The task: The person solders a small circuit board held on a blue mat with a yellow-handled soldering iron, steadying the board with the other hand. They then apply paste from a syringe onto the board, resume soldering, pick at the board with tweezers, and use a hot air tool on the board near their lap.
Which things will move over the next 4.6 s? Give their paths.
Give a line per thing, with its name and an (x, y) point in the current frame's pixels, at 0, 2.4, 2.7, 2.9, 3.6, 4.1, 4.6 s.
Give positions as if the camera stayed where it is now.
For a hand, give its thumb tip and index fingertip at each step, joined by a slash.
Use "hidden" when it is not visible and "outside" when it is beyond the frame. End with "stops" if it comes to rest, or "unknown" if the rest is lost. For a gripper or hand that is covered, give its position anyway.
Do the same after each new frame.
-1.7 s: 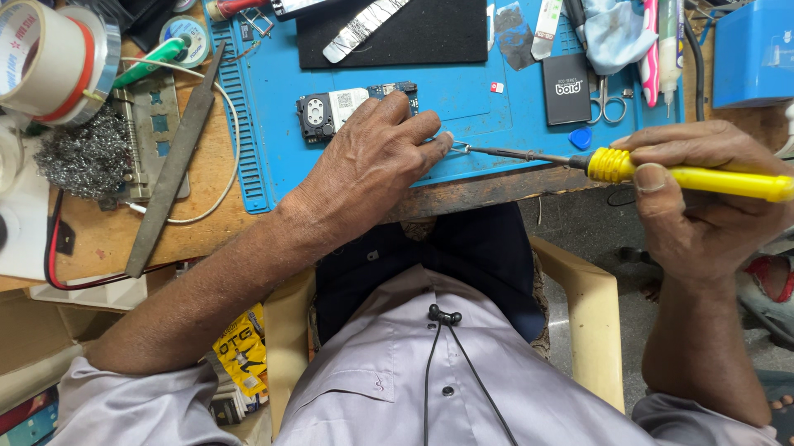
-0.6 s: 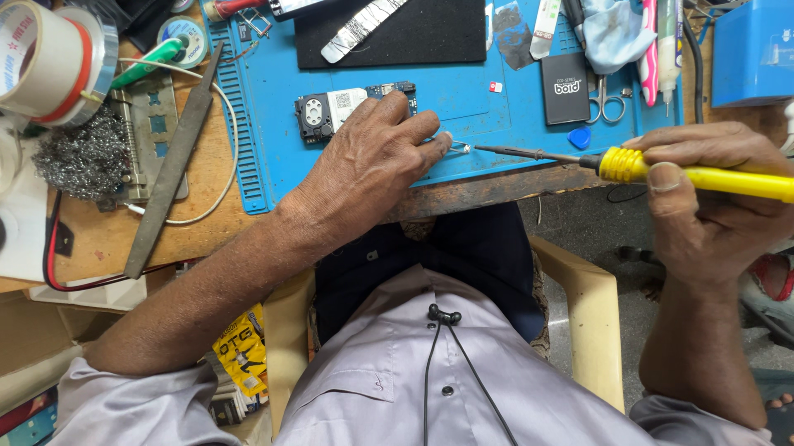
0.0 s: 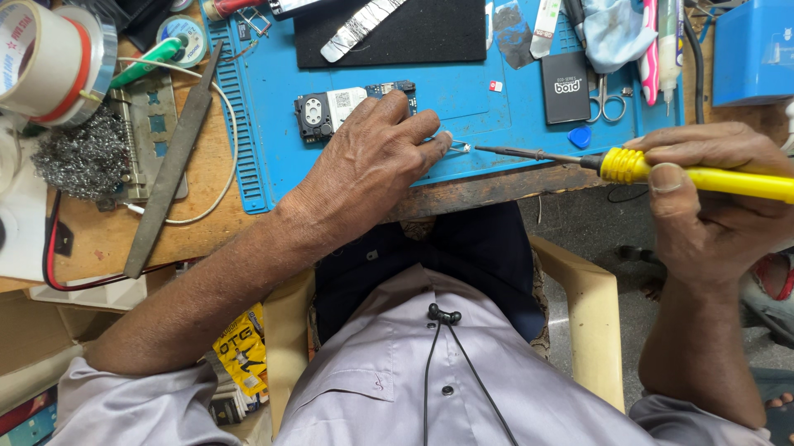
phone circuit board: (351, 107) (351, 107) (351, 107) (351, 107) (415, 145) stops
metal tweezers: (454, 146) (416, 107) (376, 101) (338, 98) (322, 115) (342, 140) (327, 152)
tiny metal connector: (465, 147) (440, 105) (391, 96) (359, 89) (342, 105) (360, 134) (349, 150)
left hand: (421, 158)/(438, 142) (366, 137)/(406, 101) (345, 130)/(376, 92) (303, 132)/(326, 91) (292, 142)/(308, 112) (306, 166)/(333, 135) (285, 178)/(321, 140)

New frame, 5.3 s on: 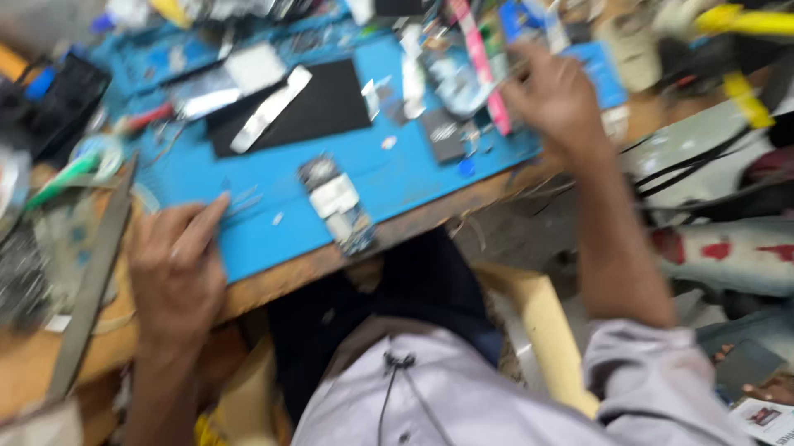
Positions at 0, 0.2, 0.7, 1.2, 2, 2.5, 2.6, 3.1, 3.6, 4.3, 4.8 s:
metal tweezers: (238, 203) (224, 211) (209, 223) stops
flux syringe with green plunger: (499, 62) (487, 99) (455, 196) (421, 213) (421, 212) (424, 213) (424, 213) (442, 210) (462, 116) (458, 116) (455, 115)
flat metal file: (97, 273) (97, 273) (97, 273) (97, 273) (97, 273) (97, 273) (97, 273) (97, 273) (97, 273) (97, 273) (105, 343)
left hand: (210, 229)/(229, 196) (233, 238)/(217, 197) (360, 277)/(356, 233) (359, 277)/(348, 235) (361, 274)/(348, 233) (363, 275)/(350, 232) (362, 275)/(349, 232) (360, 275)/(348, 229) (360, 266)/(324, 171) (191, 272)/(174, 233) (48, 441)/(43, 412)
right hand: (507, 84)/(520, 54) (520, 92)/(543, 67) (452, 216)/(529, 165) (414, 217)/(470, 177) (417, 217)/(467, 182) (418, 221)/(470, 186) (421, 221)/(472, 185) (439, 204)/(497, 176) (460, 103)/(476, 94) (461, 179)/(469, 153) (426, 188)/(427, 163)

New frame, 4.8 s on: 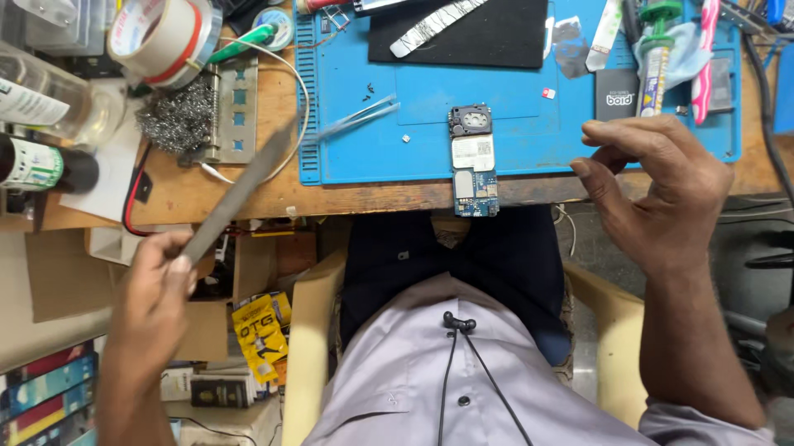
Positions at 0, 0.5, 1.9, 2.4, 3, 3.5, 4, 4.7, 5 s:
flat metal file: (236, 198) (339, 195) (462, 168) stops
hot air gun: hidden hidden hidden hidden (712, 303) (557, 275) (529, 271) (439, 237) (446, 229)
left hand: (181, 256)/(183, 233) (259, 251)/(259, 225) unknown
right hand: (578, 157)/(597, 126) (510, 193)/(503, 151) outside unknown

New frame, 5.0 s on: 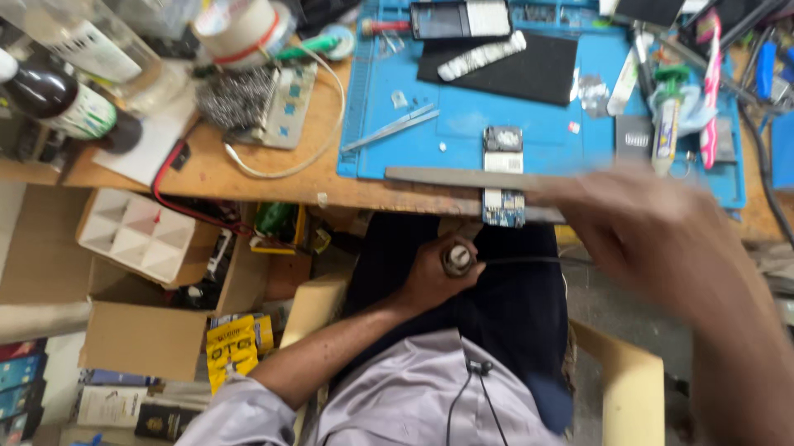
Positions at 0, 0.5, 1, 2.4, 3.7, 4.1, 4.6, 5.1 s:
metal tweezers: (392, 129) (368, 129) (450, 134) (595, 144) (726, 174) (695, 183) (690, 188) (689, 187)
hot air gun: (458, 258) (456, 261) (449, 257) (485, 249) stops
left hand: (484, 267)/(473, 252) (488, 268)/(477, 252) (488, 262)/(474, 248) (523, 256)/(512, 224) (518, 261)/(507, 236) (515, 263)/(506, 239) (515, 263)/(508, 239) (516, 262)/(506, 248)
right hand: (546, 212)/(512, 191) (394, 118)/(377, 112) (448, 155)/(458, 144) (573, 148)/(577, 136) (662, 173)/(719, 161) (651, 176)/(714, 165) (642, 179)/(710, 166) (641, 178)/(708, 163)

